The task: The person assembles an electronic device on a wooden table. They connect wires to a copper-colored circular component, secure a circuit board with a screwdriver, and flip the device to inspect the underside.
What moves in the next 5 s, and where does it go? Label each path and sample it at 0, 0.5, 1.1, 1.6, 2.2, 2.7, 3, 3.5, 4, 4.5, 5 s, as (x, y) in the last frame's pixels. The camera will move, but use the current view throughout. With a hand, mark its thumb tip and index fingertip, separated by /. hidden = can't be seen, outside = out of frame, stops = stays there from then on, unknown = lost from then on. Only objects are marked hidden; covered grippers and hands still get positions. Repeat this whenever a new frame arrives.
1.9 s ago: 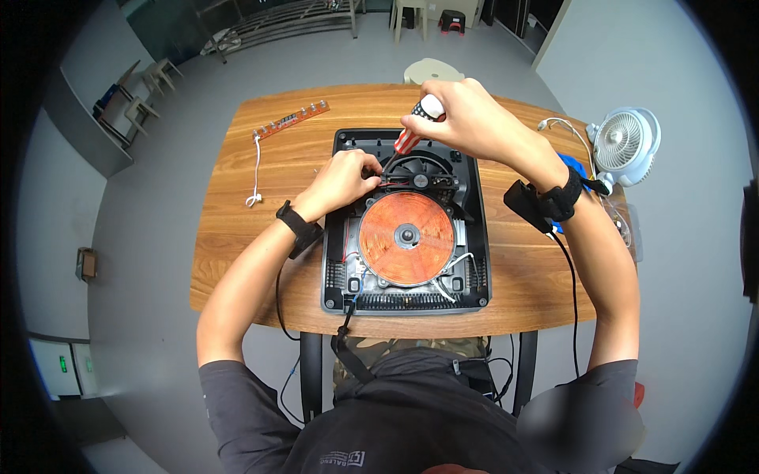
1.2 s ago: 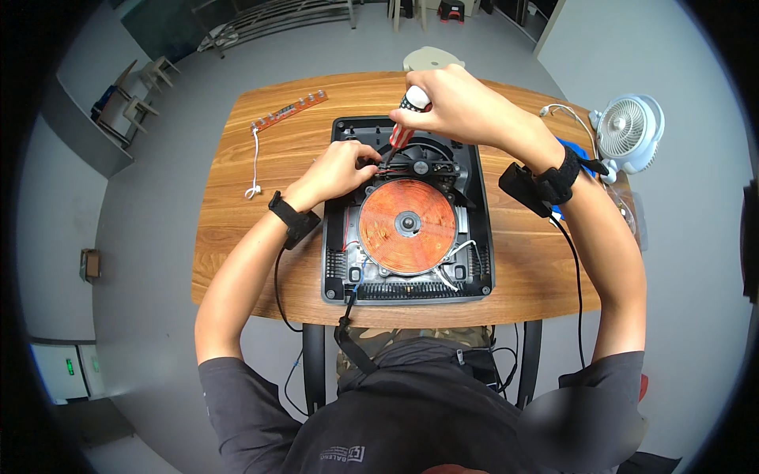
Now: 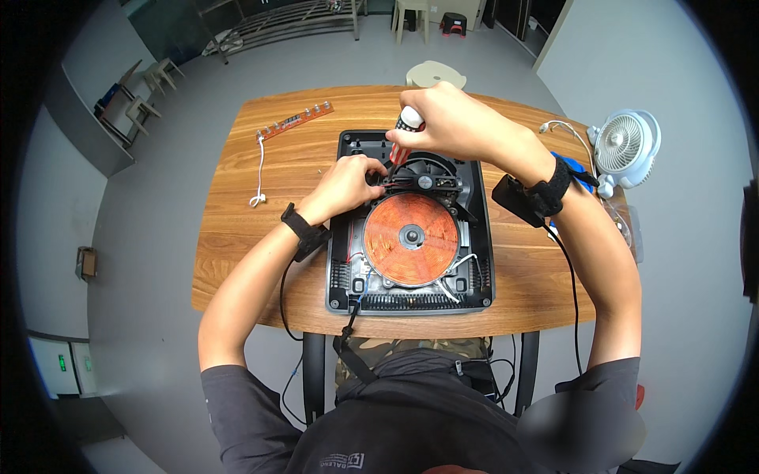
right hand: (391, 136)/(418, 123) (384, 118)/(395, 106) (372, 120)/(415, 112) (382, 125)/(391, 113) (386, 130)/(396, 105) (398, 134)/(397, 108) (392, 127)/(397, 108) (390, 125)/(405, 104) (398, 129)/(409, 109) (383, 128)/(398, 109) (389, 130)/(400, 112)

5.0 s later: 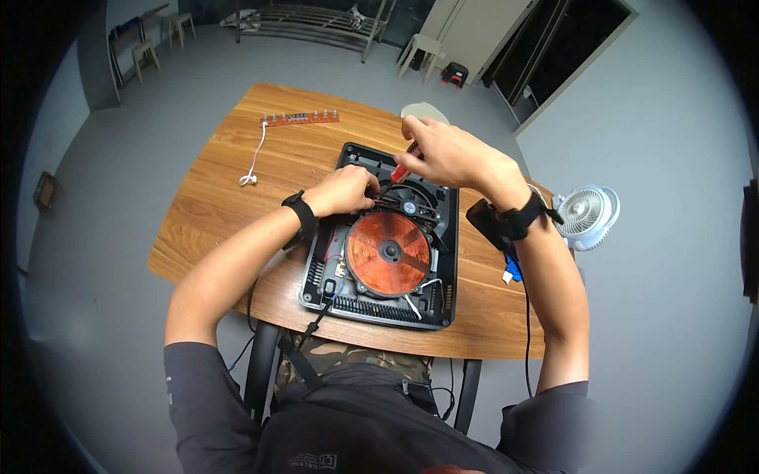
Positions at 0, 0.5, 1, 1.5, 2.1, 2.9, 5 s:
red and white handled screwdriver: (401, 172) (404, 175) (400, 175) (396, 173) (395, 178) (393, 182) (500, 223)
left hand: (369, 205)/(372, 191) (368, 206)/(372, 192) (369, 205)/(373, 191) (369, 205)/(372, 191) (368, 206)/(372, 191) (368, 206)/(370, 190) (310, 215)/(311, 200)
right hand: (400, 152)/(413, 140) (406, 166)/(413, 143) (399, 161)/(408, 144) (393, 163)/(407, 142) (395, 168)/(411, 151) (386, 172)/(411, 158) (506, 232)/(514, 229)

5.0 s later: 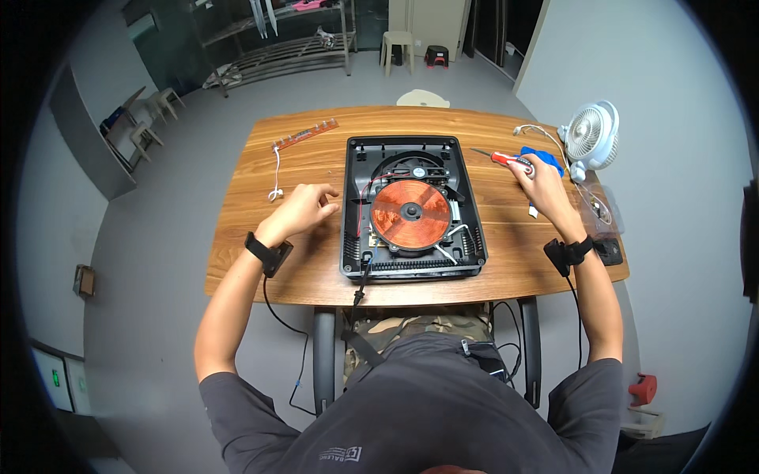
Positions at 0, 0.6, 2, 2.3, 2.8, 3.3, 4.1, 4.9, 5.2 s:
red and white handled screwdriver: (504, 160) (499, 201) (495, 206) stops
long orange display circuit board with white cable: (305, 134) (305, 134) (305, 134) (305, 134) (305, 134) (309, 132) (309, 136) (409, 135) (415, 142)
left hand: (336, 206)/(333, 195) (341, 227)/(338, 221) (346, 228)/(336, 231) (341, 220)/(328, 224) (264, 180)/(255, 179) (297, 137)/(293, 126) (296, 147)/(294, 140) (383, 145)/(386, 131) (396, 149)/(402, 136)
right hand: (512, 166)/(521, 163) (502, 213)/(514, 208) (435, 251)/(424, 212) (431, 249)/(420, 214) (429, 250)/(421, 218) (426, 253)/(418, 224) (424, 258)/(415, 226) (422, 254)/(417, 227) (424, 249)/(418, 224)

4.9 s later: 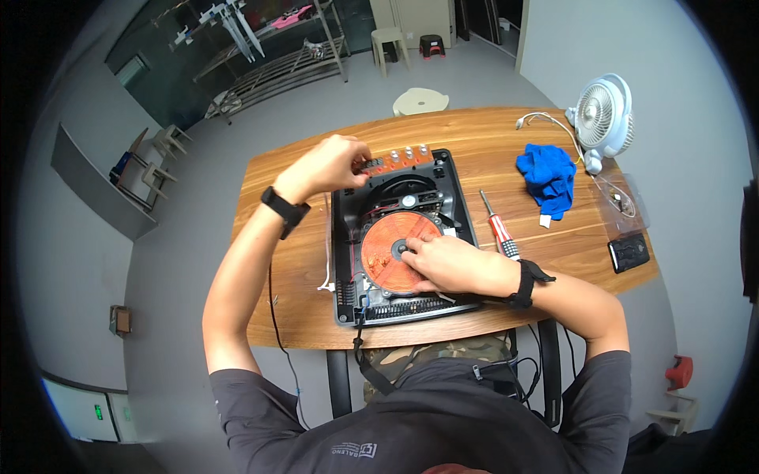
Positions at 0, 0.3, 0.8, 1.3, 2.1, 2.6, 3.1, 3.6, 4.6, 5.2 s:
left hand: (362, 178)/(364, 160) (382, 173)/(387, 157) (380, 178)/(388, 162) (384, 179)/(390, 163) (342, 187)/(344, 176) (347, 191)/(344, 174) stops
right hand: (420, 289)/(412, 260) (421, 284)/(411, 258) (424, 268)/(419, 248) (444, 172)/(438, 154) stops

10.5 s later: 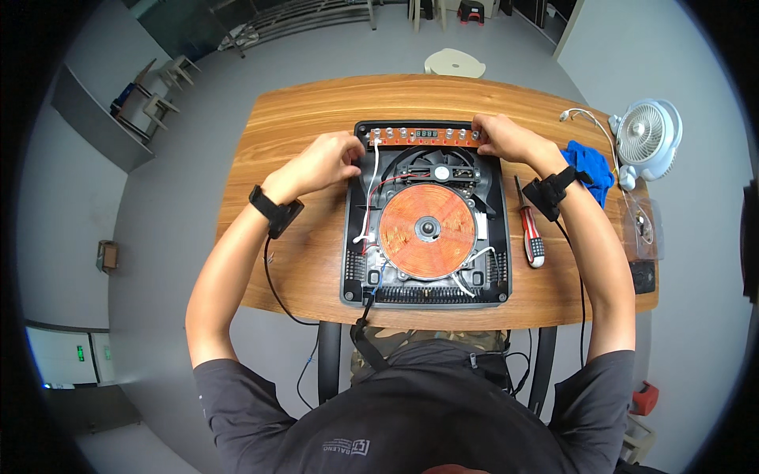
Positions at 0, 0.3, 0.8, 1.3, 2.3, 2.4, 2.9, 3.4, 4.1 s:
red and white handled screwdriver: (528, 223) (528, 223) (528, 223) (528, 223) (528, 223) (528, 223) (528, 223) (528, 223) (538, 237)
left hand: (357, 173)/(360, 155) (358, 215)/(359, 201) (362, 238)/(365, 226) (366, 239)/(367, 230) (376, 231)/(367, 230) (378, 233)/(369, 232) (378, 231)/(370, 230) (377, 233)/(369, 226) (336, 157)/(337, 149)
right hand: (480, 148)/(475, 131) (446, 149)/(440, 140) (382, 203)/(376, 202) (382, 207)/(379, 202) (393, 209)/(380, 200) (393, 208)/(381, 198) (393, 209)/(378, 203) (389, 210)/(376, 205) (521, 197)/(528, 188)

